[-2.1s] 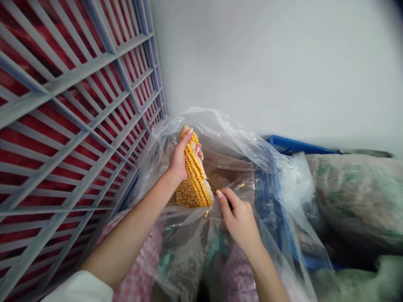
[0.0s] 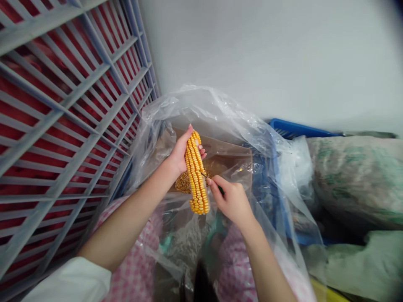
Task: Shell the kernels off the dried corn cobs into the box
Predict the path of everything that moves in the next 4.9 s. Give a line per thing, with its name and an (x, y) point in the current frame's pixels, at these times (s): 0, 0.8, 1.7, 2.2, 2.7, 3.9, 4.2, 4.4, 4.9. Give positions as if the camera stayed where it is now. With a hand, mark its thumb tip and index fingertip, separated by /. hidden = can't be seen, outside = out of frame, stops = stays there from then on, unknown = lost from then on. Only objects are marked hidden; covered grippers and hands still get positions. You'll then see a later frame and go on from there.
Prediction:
dried yellow corn cob: (196, 173) (197, 163) (200, 178) (202, 176) (198, 168) (199, 170) (198, 169) (197, 170) (199, 187)
small green-handled screwdriver: (214, 184) (210, 172) (210, 182) (215, 180) (211, 175) (219, 178) (209, 172) (208, 175) (209, 177)
left hand: (193, 125)/(197, 140) (187, 117)/(194, 132) (200, 133)/(205, 148) (199, 129)/(205, 142) (193, 126)/(200, 137) (200, 129)/(204, 140) (195, 128)/(200, 138) (206, 138)/(203, 144) (202, 138)/(208, 152)
right hand: (211, 183)/(211, 193) (213, 173)/(215, 189) (212, 184)/(213, 191) (216, 183)/(219, 193) (209, 176)/(214, 189) (218, 179)/(221, 192) (209, 174)/(211, 187) (209, 177)/(211, 189) (210, 180)/(212, 187)

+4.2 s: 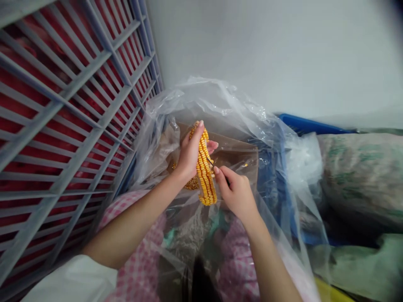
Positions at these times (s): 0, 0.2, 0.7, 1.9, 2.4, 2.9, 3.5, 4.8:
dried yellow corn cob: (204, 166) (203, 166) (205, 184) (206, 178) (206, 169) (208, 168) (207, 187) (206, 166)
small green-handled screwdriver: (215, 169) (214, 172) (215, 173) (213, 169) (227, 170) (222, 169) (218, 167) (212, 176)
left hand: (202, 123)/(206, 133) (213, 133)/(210, 140) (209, 133)/(215, 148) (211, 134)/(211, 144) (213, 130)/(212, 139) (219, 137)/(215, 145) (216, 137)/(223, 152) (216, 137)/(210, 143)
right hand: (216, 171)/(217, 184) (216, 174)/(218, 186) (217, 177)/(217, 185) (214, 174)/(214, 182) (227, 173)/(227, 186) (222, 171)/(225, 187) (218, 172)/(216, 176) (215, 180)/(216, 187)

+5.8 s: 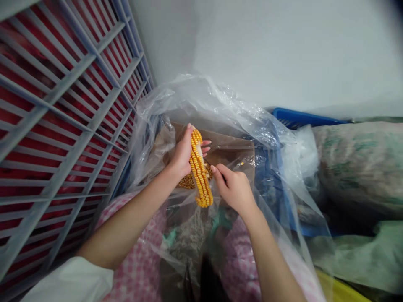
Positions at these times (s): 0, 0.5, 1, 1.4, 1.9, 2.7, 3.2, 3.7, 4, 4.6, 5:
dried yellow corn cob: (199, 169) (195, 161) (195, 170) (191, 156) (191, 162) (187, 152) (191, 158) (186, 159) (190, 159) (184, 149) (179, 148)
small green-handled screwdriver: (213, 169) (203, 175) (203, 173) (209, 174) (204, 176) (213, 176) (203, 182) (204, 178) (213, 171) (210, 181) (205, 177)
left hand: (190, 123)/(202, 135) (195, 125)/(197, 133) (186, 124)/(197, 136) (168, 113)/(184, 122) (176, 119)/(187, 134) (158, 114)/(175, 125) (177, 117)/(187, 130) (167, 118)/(177, 130) (170, 122)/(177, 131) (155, 110)/(172, 124) (150, 115)/(166, 125)
right hand: (212, 171)/(214, 180) (205, 179)/(209, 186) (205, 177)/(209, 184) (211, 177)/(214, 186) (203, 181)/(207, 188) (214, 178)/(218, 186) (206, 185)/(207, 190) (205, 182)/(210, 189) (214, 173)/(219, 186) (212, 183)/(216, 191) (206, 178)/(208, 185)

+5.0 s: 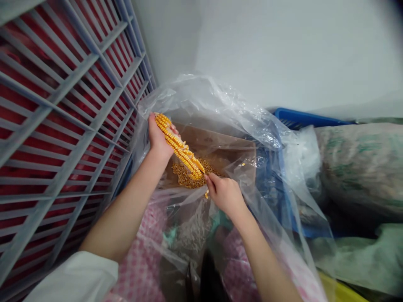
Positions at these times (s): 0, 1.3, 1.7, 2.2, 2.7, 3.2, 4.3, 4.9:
dried yellow corn cob: (180, 148) (193, 149) (195, 155) (194, 157) (197, 158) (199, 163) (204, 169) (206, 173)
small green-handled screwdriver: (206, 176) (224, 164) (225, 163) (216, 169) (213, 169) (211, 169) (214, 166) (217, 161)
left hand: (151, 114)/(167, 124) (160, 122)/(171, 126) (164, 121)/(174, 128) (172, 117)/(184, 130) (179, 117)/(190, 131) (184, 116)/(195, 132) (189, 121)/(200, 139) (196, 127)/(205, 144)
right hand: (207, 178)/(209, 184) (227, 157)/(216, 163) (233, 156)/(220, 174) (201, 164)/(207, 175) (200, 165)/(207, 174) (211, 159)/(211, 179) (217, 152)/(215, 167) (203, 157)/(213, 165)

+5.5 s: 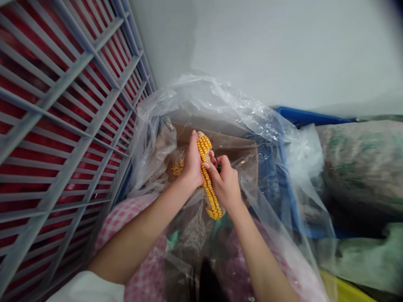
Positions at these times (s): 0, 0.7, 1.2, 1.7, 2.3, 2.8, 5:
dried yellow corn cob: (208, 174) (194, 159) (198, 164) (204, 171) (208, 177) (207, 173) (255, 170)
small green-handled screwdriver: (218, 167) (217, 171) (208, 174) (210, 178) (217, 177) (218, 169) hidden
left hand: (196, 132)/(208, 148) (170, 115)/(190, 131) (179, 124)/(195, 137) (193, 132)/(204, 144) (198, 131)/(209, 146) (189, 132)/(206, 144) (241, 170)/(238, 178)
right hand: (205, 163)/(214, 170) (217, 172)/(214, 178) (209, 179)/(209, 187) (213, 184)/(212, 187) (222, 183)/(223, 189) (200, 172)/(211, 167) unknown

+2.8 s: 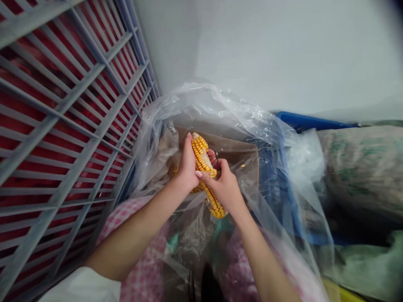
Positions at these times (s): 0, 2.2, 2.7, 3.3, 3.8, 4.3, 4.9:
dried yellow corn cob: (207, 174) (255, 172) (248, 176) (252, 174) (258, 175) (253, 166) (256, 182)
small green-handled screwdriver: (218, 171) hidden hidden (299, 165) (302, 165) (290, 162) (299, 156)
left hand: (190, 135)/(206, 146) (240, 172)/(238, 180) (238, 170)/(226, 187) (238, 166)/(227, 184) (228, 151)/(229, 156) (243, 167)/(237, 177) (245, 180)/(238, 195)

